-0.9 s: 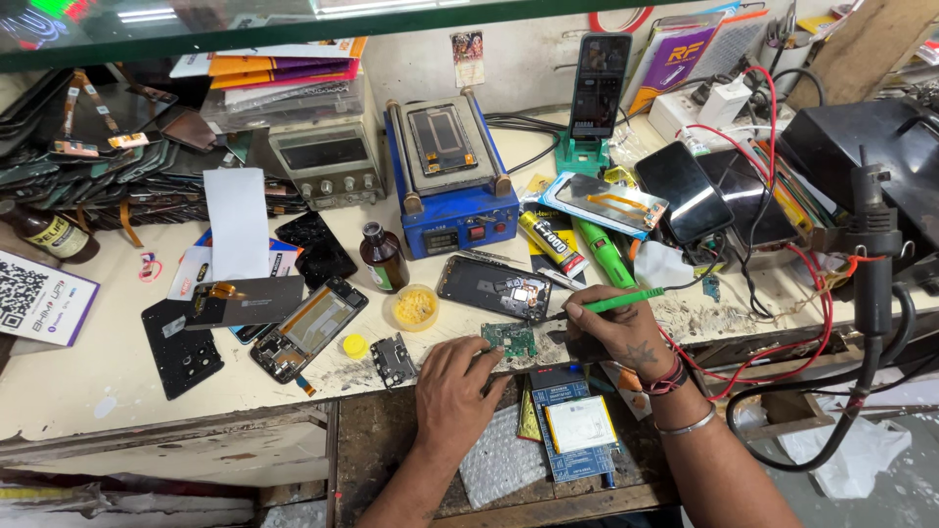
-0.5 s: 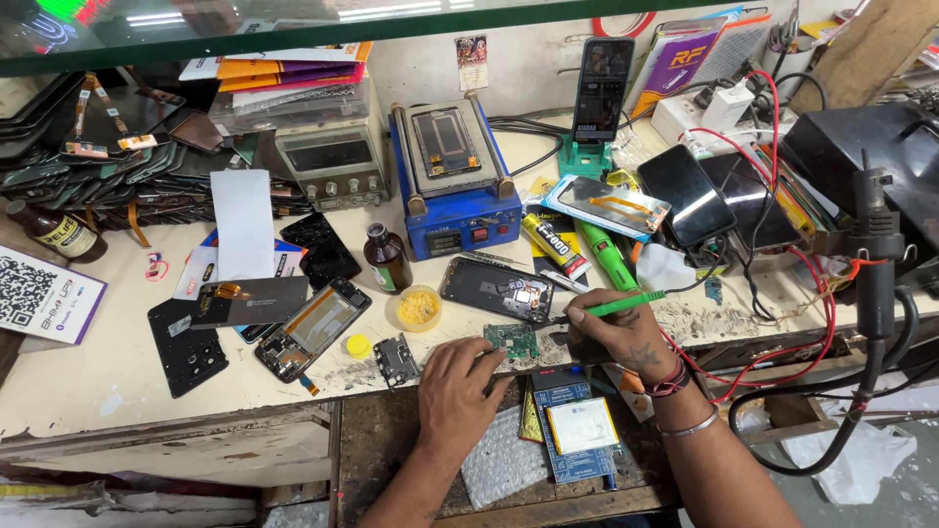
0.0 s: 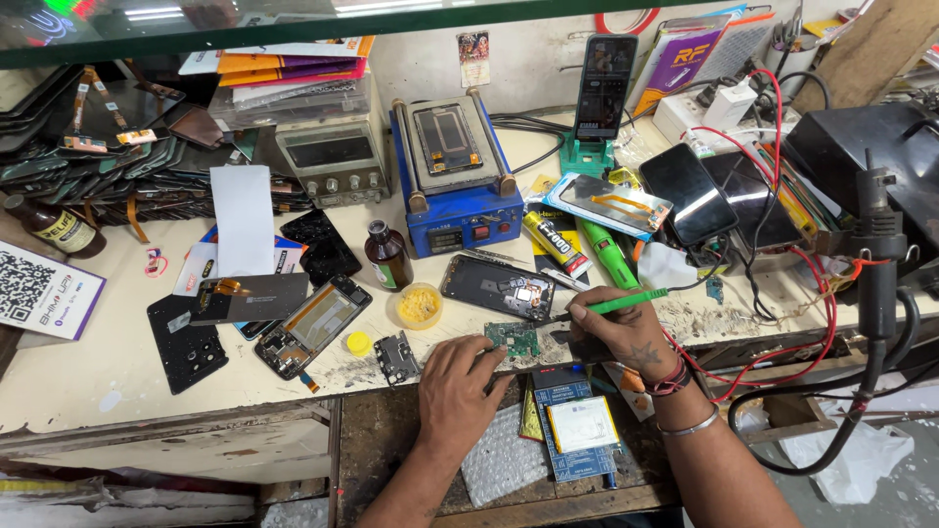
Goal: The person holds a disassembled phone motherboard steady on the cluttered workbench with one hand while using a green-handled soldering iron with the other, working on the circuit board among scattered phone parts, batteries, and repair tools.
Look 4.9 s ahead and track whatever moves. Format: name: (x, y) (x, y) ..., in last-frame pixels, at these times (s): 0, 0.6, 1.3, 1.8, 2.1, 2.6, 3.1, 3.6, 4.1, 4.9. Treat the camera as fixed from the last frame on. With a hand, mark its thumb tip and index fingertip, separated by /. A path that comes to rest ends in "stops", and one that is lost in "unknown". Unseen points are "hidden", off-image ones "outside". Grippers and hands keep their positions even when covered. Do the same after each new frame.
green-handled soldering iron: (607, 307) (607, 308) (608, 307) (607, 307) (607, 306) (608, 305) (612, 307) (620, 313) (619, 311) (637, 301)
right hand: (577, 311)/(571, 311) (577, 311)/(573, 311) (576, 311)/(572, 312) (577, 311)/(573, 312) (577, 311)/(573, 312) (579, 312)/(573, 311) (581, 312)/(577, 311) (589, 315)/(586, 313) (591, 315)/(589, 314) (601, 304)/(599, 307)

